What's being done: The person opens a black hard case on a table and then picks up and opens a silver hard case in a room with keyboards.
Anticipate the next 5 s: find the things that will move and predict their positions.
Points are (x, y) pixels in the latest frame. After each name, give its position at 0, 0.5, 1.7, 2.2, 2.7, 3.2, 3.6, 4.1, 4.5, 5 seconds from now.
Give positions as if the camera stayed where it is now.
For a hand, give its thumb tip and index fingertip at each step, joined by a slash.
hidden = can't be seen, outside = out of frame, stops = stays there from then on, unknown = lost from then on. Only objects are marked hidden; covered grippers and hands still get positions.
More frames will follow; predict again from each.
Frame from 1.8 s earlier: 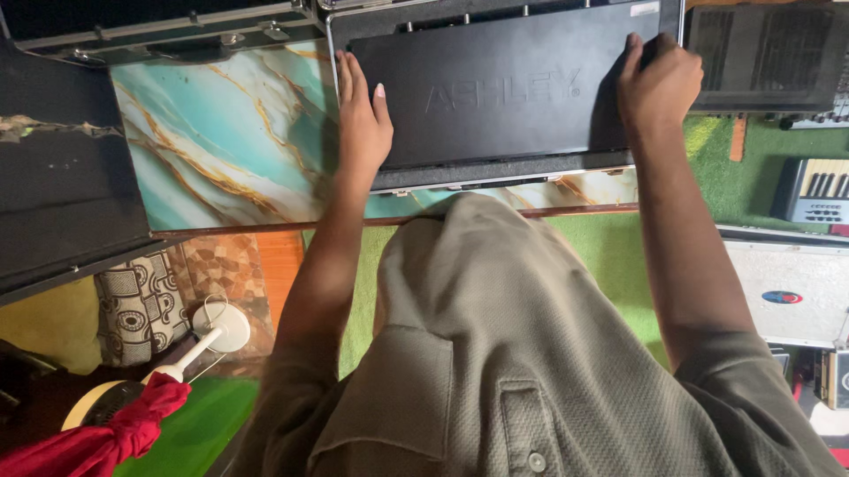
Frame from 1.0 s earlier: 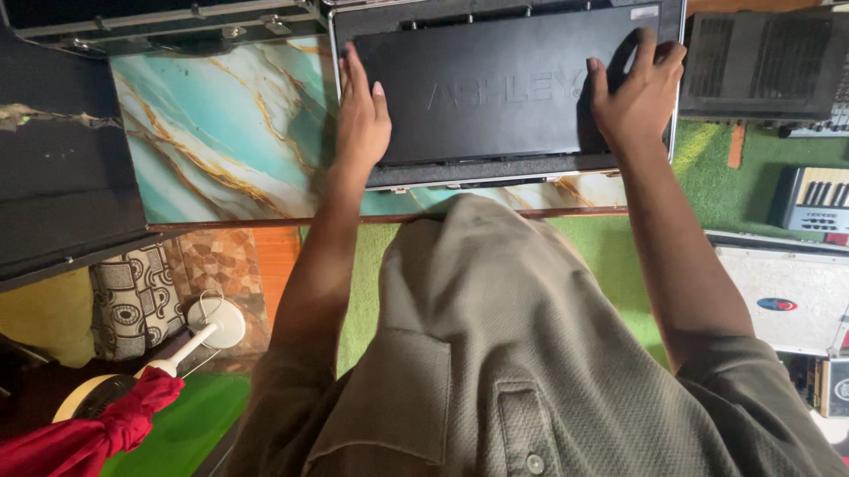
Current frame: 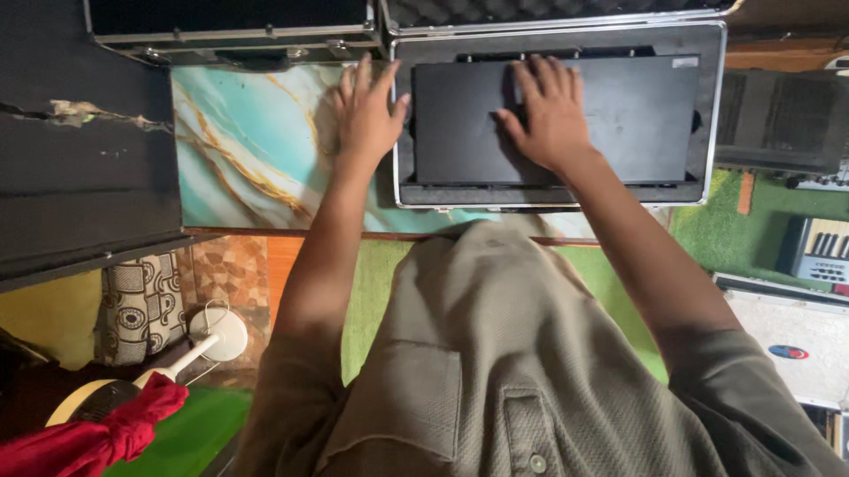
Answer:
black Ashley hard case with silver trim: (557, 113) (557, 113) (557, 113) (557, 113) (557, 113) (557, 113) (557, 113) (557, 113) (557, 113) (528, 109)
flat black Ashley audio receiver: (553, 122) (494, 100) (471, 102) (473, 103) (489, 99) (517, 94) (559, 102) (559, 98) (550, 101) (549, 101)
left hand: (406, 101)/(397, 61) (413, 111)/(411, 74) (416, 97)/(413, 72) (412, 93)/(410, 70) (419, 84)/(419, 65) (422, 85)/(406, 56) (425, 89)/(401, 52) (448, 109)/(422, 65) (447, 105)/(424, 60) (391, 133)/(361, 105)
right hand: (501, 115)/(520, 62) (416, 112)/(417, 57) (422, 132)/(436, 63) (419, 124)/(430, 59) (417, 125)/(429, 53) (431, 110)/(438, 58) (554, 108)/(582, 57) (610, 96)/(648, 49) (610, 101)/(650, 55) (636, 115)/(701, 78)

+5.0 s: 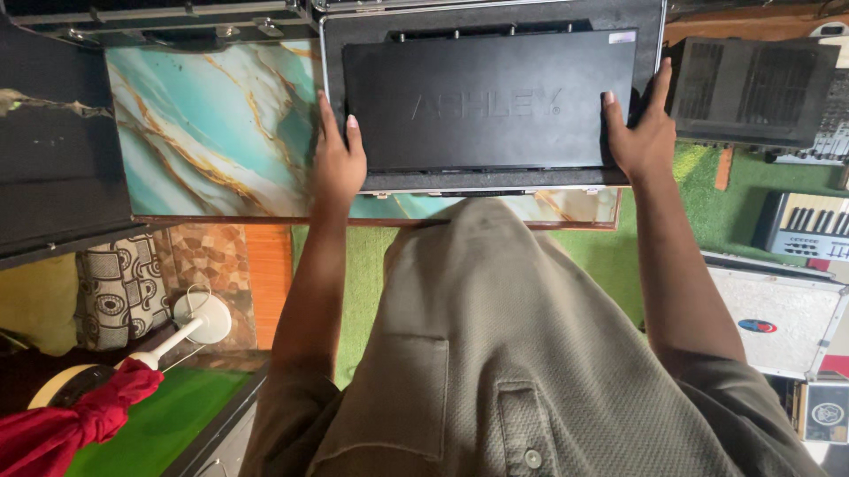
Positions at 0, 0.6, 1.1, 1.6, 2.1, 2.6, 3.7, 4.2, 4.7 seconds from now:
black Ashley hard case with silver trim: (491, 95) (493, 86) (492, 61) (495, 27) (500, 3) (500, 3) (500, 3) (500, 3) outside
left hand: (350, 121)/(317, 91) (344, 102)/(334, 69) (345, 104)/(330, 71) (346, 100)/(332, 66) (356, 106)/(340, 74) (372, 114)/(358, 76) outside outside outside
right hand: (608, 100)/(676, 60) (610, 98)/(674, 65) (613, 88)/(673, 52) (611, 88)/(675, 52) (607, 112)/(626, 67) (590, 116)/(609, 72) outside outside outside

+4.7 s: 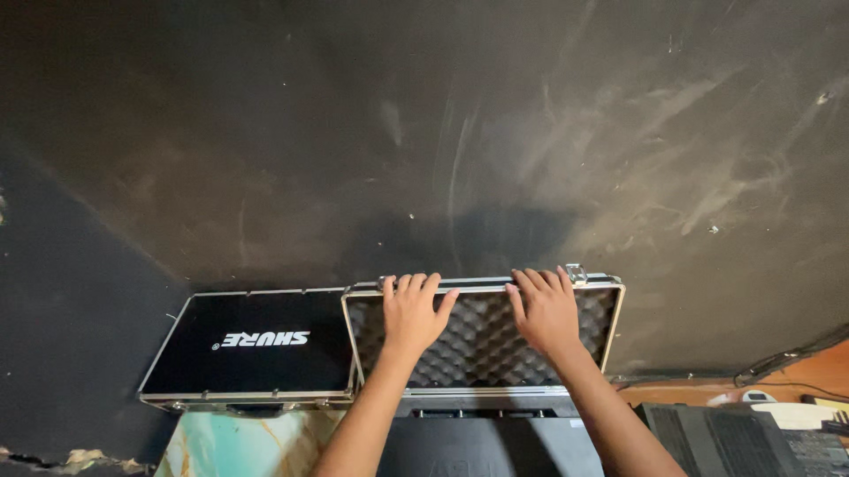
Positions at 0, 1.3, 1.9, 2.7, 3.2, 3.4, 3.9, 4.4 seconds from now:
black Ashley hard case with silver trim: (483, 391) (495, 397) (497, 403) (495, 425) (495, 426) (495, 419) (494, 423) (491, 427)
left hand: (454, 292)/(436, 278) (456, 347)/(436, 319) (468, 437)/(445, 393) outside/(473, 454) outside/(473, 455) outside/(473, 451) (418, 469)/(405, 423) (411, 461)/(400, 420)
right hand: (511, 287)/(515, 271) (517, 346)/(523, 313) (528, 432)/(530, 392) outside/(518, 450) outside/(517, 451) outside/(516, 447) (568, 457)/(574, 416) (567, 457)/(575, 414)

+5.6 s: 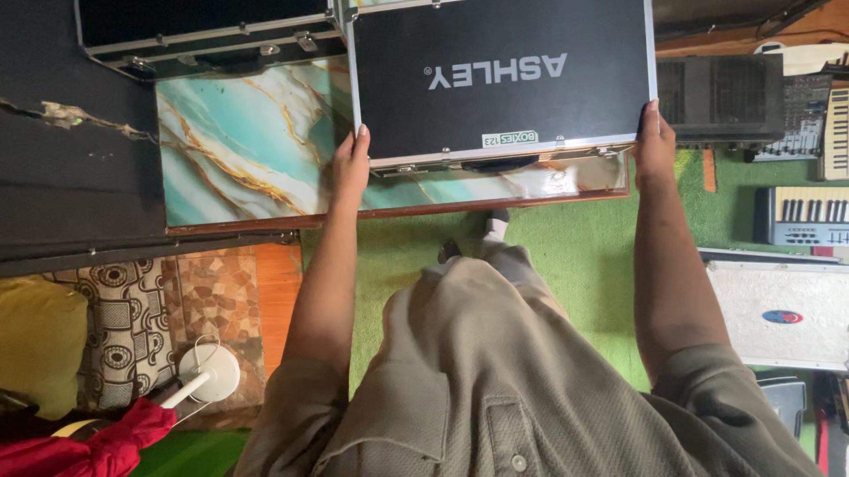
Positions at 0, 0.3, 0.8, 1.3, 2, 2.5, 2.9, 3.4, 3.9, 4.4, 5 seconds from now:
black Ashley hard case with silver trim: (501, 80) (494, 77) (486, 83) (497, 79) (500, 96) (500, 142) (503, 124) (505, 91) (490, 69) (487, 26) (482, 11)
left hand: (363, 129)/(370, 137) (351, 134)/(357, 125) (355, 162)/(353, 156) (359, 161)/(355, 155) (354, 178)/(368, 187) (341, 216)/(361, 236) (336, 178)/(335, 179) (324, 74)/(316, 74) (320, 30)/(307, 42) outside outside
right hand: (656, 106)/(633, 113) (646, 117)/(629, 120) (640, 126)/(624, 118) (656, 123)/(635, 113) (673, 139)/(648, 128) (695, 151)/(665, 151) (704, 110)/(688, 111) (683, 38)/(685, 61) outside outside outside

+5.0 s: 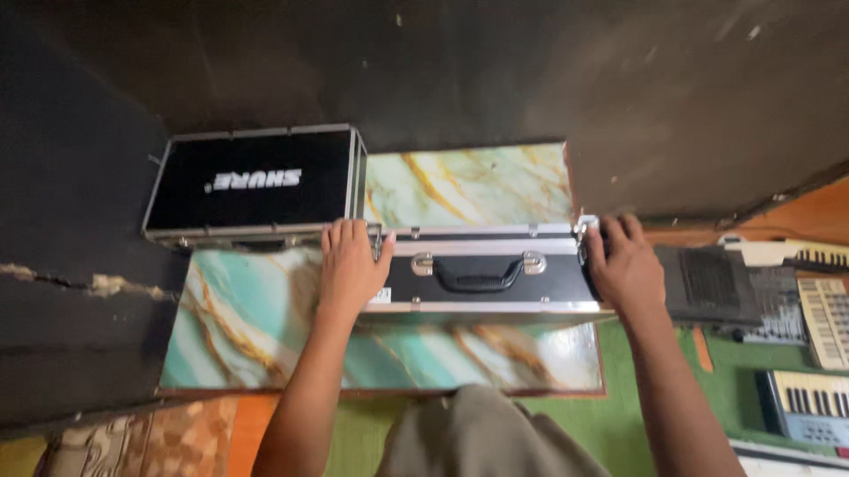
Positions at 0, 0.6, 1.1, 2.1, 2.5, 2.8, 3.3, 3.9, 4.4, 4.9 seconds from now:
left hand: (392, 241)/(365, 233) (386, 236)/(369, 209) (389, 237)/(378, 216) (393, 237)/(374, 217) (391, 235)/(373, 218) (390, 234)/(374, 216) (389, 231)/(373, 215) (389, 231)/(370, 208) (575, 245)/(577, 211) (581, 238)/(565, 217)
right hand: (591, 234)/(602, 221) (589, 234)/(606, 218) (575, 241)/(605, 208) (612, 226)/(605, 220) (608, 225)/(607, 223) (605, 220)/(600, 223) (601, 231)/(610, 210) (608, 219)/(592, 219) (603, 223)/(591, 215) (598, 238)/(589, 215)

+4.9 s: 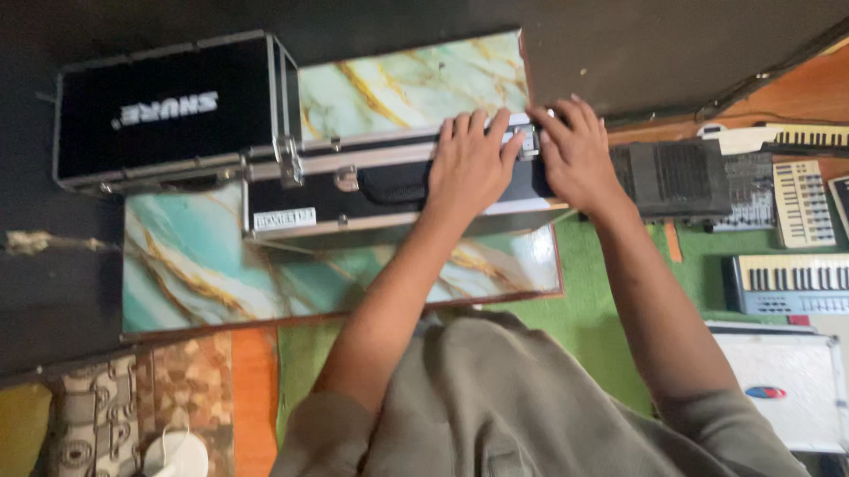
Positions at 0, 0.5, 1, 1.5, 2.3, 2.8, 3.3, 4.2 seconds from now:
black Ashley hard case with silver trim: (418, 183) (417, 180) (415, 178) (412, 178) (423, 180) (396, 176) (385, 181) (399, 179)
left hand: (522, 136)/(504, 113) (525, 143)/(507, 105) (522, 139)/(508, 104) (424, 124)/(399, 86) (268, 146)/(269, 137) (265, 155)/(271, 144) (262, 153)/(274, 151) (288, 171)/(273, 151)
right hand: (545, 134)/(533, 107) (538, 142)/(533, 106) (536, 139)/(530, 107) (532, 133)/(526, 103) (419, 132)/(428, 99) (283, 148)/(277, 129) (279, 156)/(276, 145) (292, 184)/(291, 146)

